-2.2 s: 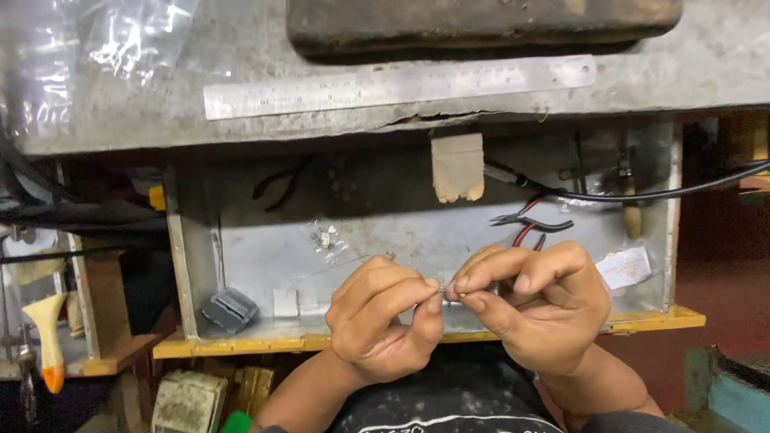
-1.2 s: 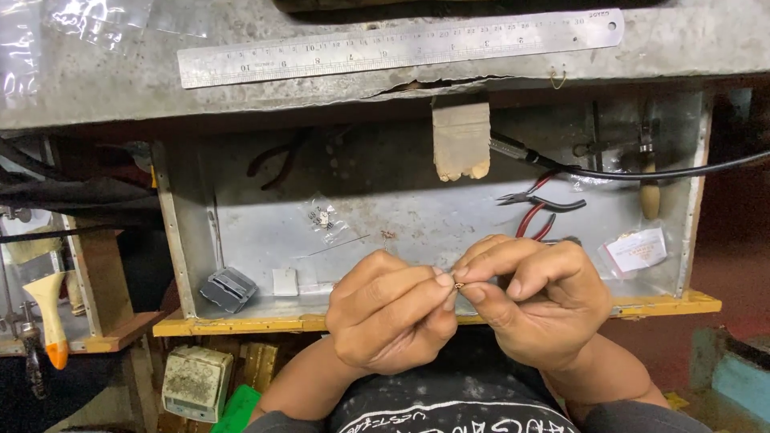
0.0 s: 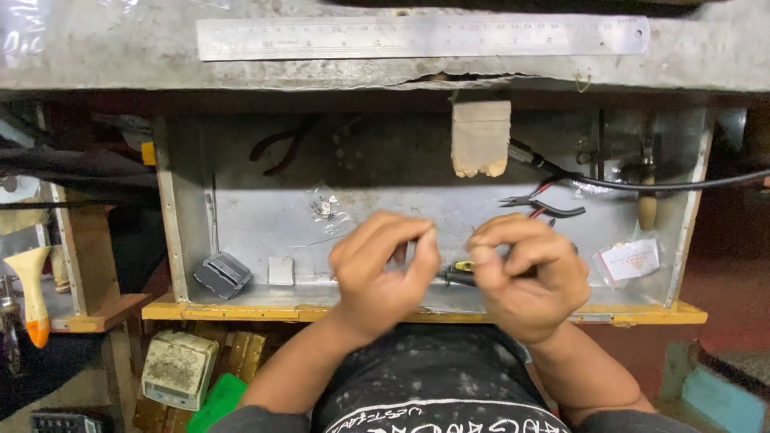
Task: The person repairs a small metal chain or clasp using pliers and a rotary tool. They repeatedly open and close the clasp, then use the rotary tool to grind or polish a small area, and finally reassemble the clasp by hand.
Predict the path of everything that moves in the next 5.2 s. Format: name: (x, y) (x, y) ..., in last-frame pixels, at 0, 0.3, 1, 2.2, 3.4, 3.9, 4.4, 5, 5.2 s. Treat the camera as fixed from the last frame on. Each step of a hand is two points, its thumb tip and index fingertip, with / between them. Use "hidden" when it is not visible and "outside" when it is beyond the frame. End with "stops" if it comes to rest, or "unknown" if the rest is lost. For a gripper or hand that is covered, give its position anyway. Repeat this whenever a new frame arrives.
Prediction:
red-handled flat pliers: (286, 144) (286, 144) hidden (466, 205) (425, 206) (466, 247) (502, 197) (446, 172) (444, 165)
thin copper-coloured chain: (433, 231) (412, 223) (384, 212) (384, 212) (384, 212) (384, 212) hidden hidden hidden
tiny metal clasp: hidden hidden hidden (497, 233) (468, 194) (500, 235) hidden hidden hidden
left hand: (432, 225)/(435, 227) (423, 208)/(427, 211) (299, 159)/(299, 178) (445, 230)/(471, 202) (439, 237)/(457, 190) (459, 259)/(492, 227) (441, 221)/(484, 198) (438, 215)/(443, 183) (434, 212)/(440, 185)
right hand: (481, 243)/(510, 276) (522, 227)/(550, 253) (542, 268)/(597, 279) (509, 239)/(562, 248) (532, 179)/(518, 181) (519, 243)/(513, 232) (534, 188)/(513, 203) outside outside

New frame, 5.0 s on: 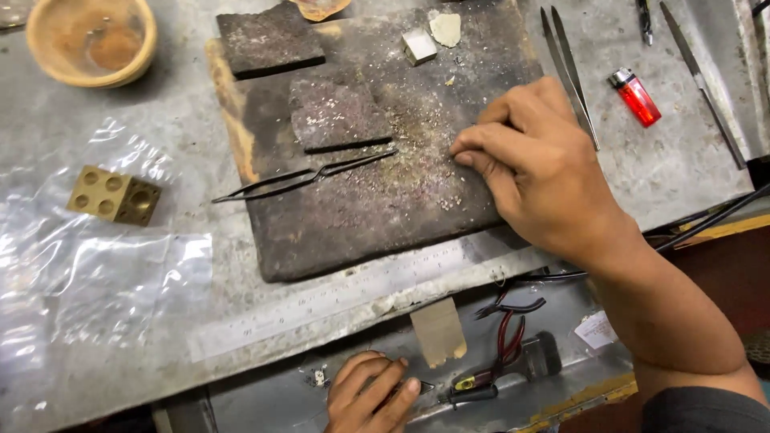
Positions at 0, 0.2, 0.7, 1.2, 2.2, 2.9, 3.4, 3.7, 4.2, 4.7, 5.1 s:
red-handled flat pliers: (415, 387) (412, 374) hidden hidden (392, 380) hidden hidden hidden hidden (467, 427) outside
left hand: (420, 384)/(415, 371) (416, 377)/(413, 362) (414, 368)/(414, 359) (413, 371)/(418, 356) (413, 365)/(414, 360) (411, 389)/(418, 352) (414, 381)/(417, 351) (418, 369)/(418, 356) (422, 372)/(422, 366) (451, 431)/(461, 423) outside
right hand: (455, 146)/(459, 139) (457, 149)/(457, 142) (449, 166)/(462, 164) (514, 173)/(510, 181) (510, 185)/(514, 218) (493, 210)/(495, 228) (561, 184)/(563, 198) (661, 192)/(648, 193) (567, 313)/(592, 315) (506, 417)/(539, 408) (496, 425)/(534, 420)

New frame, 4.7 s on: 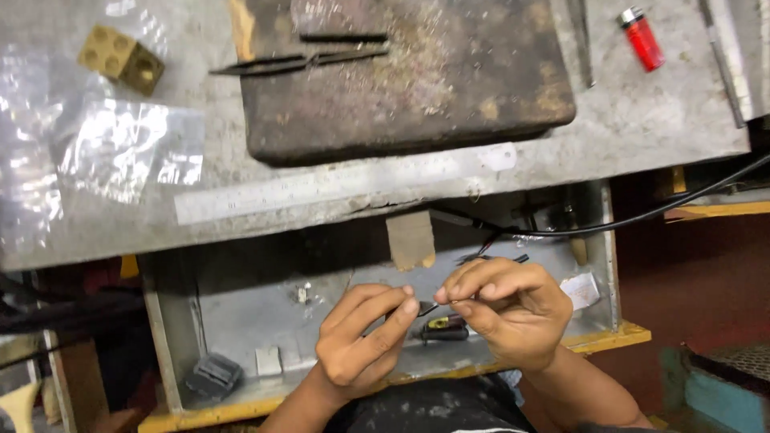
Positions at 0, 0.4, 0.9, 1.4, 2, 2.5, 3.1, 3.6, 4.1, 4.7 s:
red-handled flat pliers: (421, 310) (416, 318) (414, 322) (406, 319) (374, 298) (383, 290) (387, 283) (395, 274) stops
silver rotary tool handpiece: (457, 219) (457, 219) (457, 219) (457, 219) (466, 215) (503, 317) (517, 313) (472, 316) stops
tiny metal clasp: hidden (436, 312) (434, 317) (414, 288) (394, 260) (402, 254) stops
left hand: (407, 315)/(415, 304) (395, 324)/(411, 314) (394, 329)/(407, 316) (391, 330)/(405, 302) (388, 302)/(383, 263) (394, 293)/(393, 253) (394, 292)/(393, 256) (398, 288)/(394, 257) stops
right hand: (458, 307)/(488, 298) (448, 315)/(480, 304) (456, 326)/(470, 319) (442, 301)/(465, 283) (478, 210)/(477, 210) (532, 304)/(512, 306) (511, 316)/(514, 304) (428, 307)/(447, 277) stops

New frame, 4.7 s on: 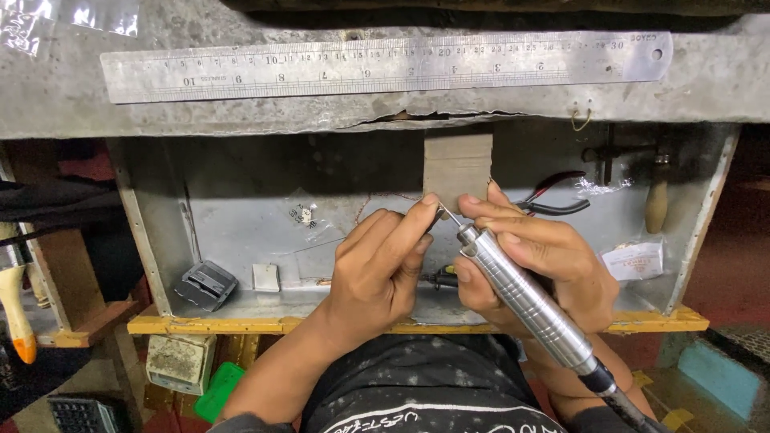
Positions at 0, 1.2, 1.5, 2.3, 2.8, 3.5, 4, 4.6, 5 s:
red-handled flat pliers: (430, 224) (445, 283) (436, 281) (434, 295) (437, 276) (422, 220) (428, 220) stops
silver rotary tool handpiece: (527, 301) (539, 278) (535, 265) (538, 263) (575, 281) (530, 303) (533, 303) (535, 299) (536, 295)
tiny metal clasp: (440, 206) (486, 249) (480, 246) (471, 250) (465, 253) (438, 201) stops
left hand: (422, 239)/(432, 202) (463, 290)/(477, 246) (453, 282)/(472, 246) (438, 282)/(475, 256) (430, 283)/(451, 248) (414, 241)/(421, 201) stops
right hand: (458, 270)/(495, 240) (477, 257)/(484, 244) (478, 253)/(478, 246) (483, 264)/(483, 258) (548, 253)/(563, 248) (462, 271)/(502, 240) (463, 274)/(500, 238) (463, 270)/(504, 240) (465, 262)/(502, 234)

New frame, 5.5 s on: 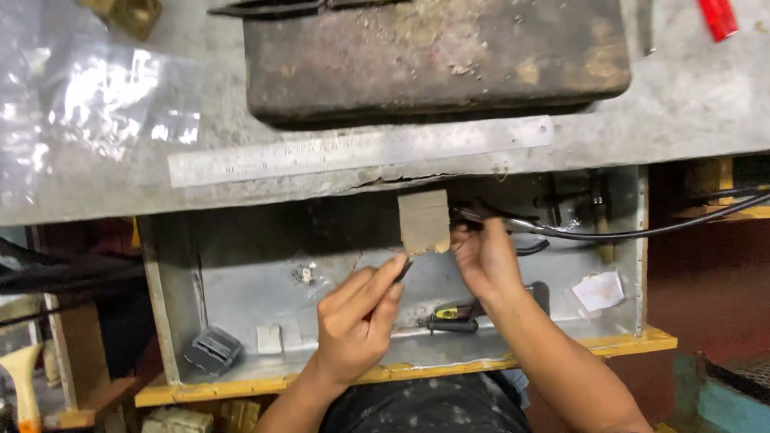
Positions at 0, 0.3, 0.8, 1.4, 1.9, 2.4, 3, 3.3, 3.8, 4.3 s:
red-handled flat pliers: (401, 273) (388, 301) (385, 299) (277, 273) (214, 258) stops
silver rotary tool handpiece: (491, 221) (473, 220) stops
thin copper-coloured chain: (357, 262) (357, 262) (357, 262) (357, 262) (357, 262) (387, 269) (358, 316) (359, 329) (378, 317) (398, 306)
brush with maroon and yellow handle: (481, 308) (481, 308) (481, 308) (481, 308) (481, 308) (481, 308) (509, 323) (531, 301) stops
small black-handled tool: (454, 325) (454, 325) (454, 325) (454, 325) (454, 325) (454, 325) (466, 320) (504, 320) stops
left hand: (398, 287)/(400, 257) (400, 305)/(404, 276) (394, 303)/(403, 269) (245, 255)/(235, 251) (382, 261)/(371, 260) (353, 265)/(376, 256) (360, 280)/(362, 281) (374, 298)/(368, 289) (392, 293)/(394, 284) (390, 304)/(388, 293)
right hand: (475, 200)/(470, 198) (425, 265)/(416, 258) (415, 266)/(413, 267) (411, 358)/(413, 358) (445, 381)/(444, 372) (483, 315)/(495, 321) (479, 340)/(478, 342) (518, 297)/(519, 293) (457, 285)/(475, 290) (408, 298)/(415, 297)

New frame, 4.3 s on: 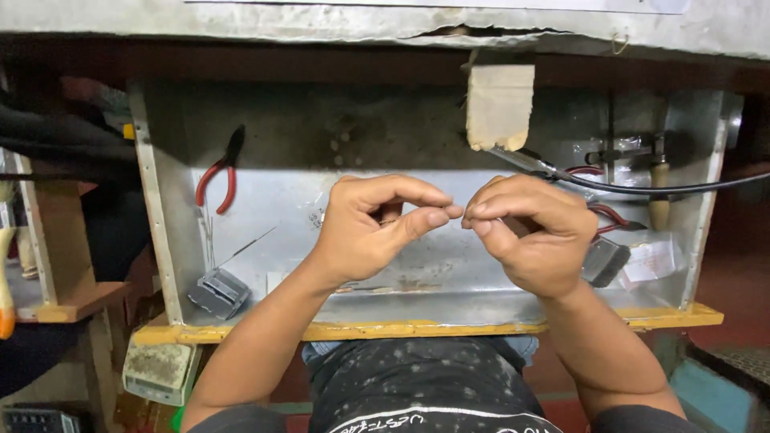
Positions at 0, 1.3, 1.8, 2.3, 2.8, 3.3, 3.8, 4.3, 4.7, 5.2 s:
thin copper-coloured chain: (457, 219) (454, 209) (453, 214) (410, 183) (407, 182) (396, 188) (411, 212) (424, 235) (421, 228) (453, 228)
tiny metal clasp: hidden (460, 212) (463, 217) (453, 221) (452, 221) (453, 227) (454, 234) (455, 241) (453, 240) (457, 229)
left hand: (448, 215)/(447, 202) (454, 212)/(454, 210) (455, 216)/(459, 216) (449, 221)/(448, 224) (448, 218)/(447, 226) (440, 222)/(445, 231) (452, 224)/(445, 238) (448, 246)/(448, 248) (447, 246)/(445, 246) (449, 236)/(450, 235)
right hand: (465, 216)/(475, 216) (467, 209)/(463, 225) (471, 200)/(475, 217) (456, 218)/(462, 221) (452, 217)/(460, 222) (452, 217)/(457, 226) (453, 233)/(460, 229) (452, 239)/(458, 240) (450, 240)/(457, 243) (452, 218)/(460, 228)

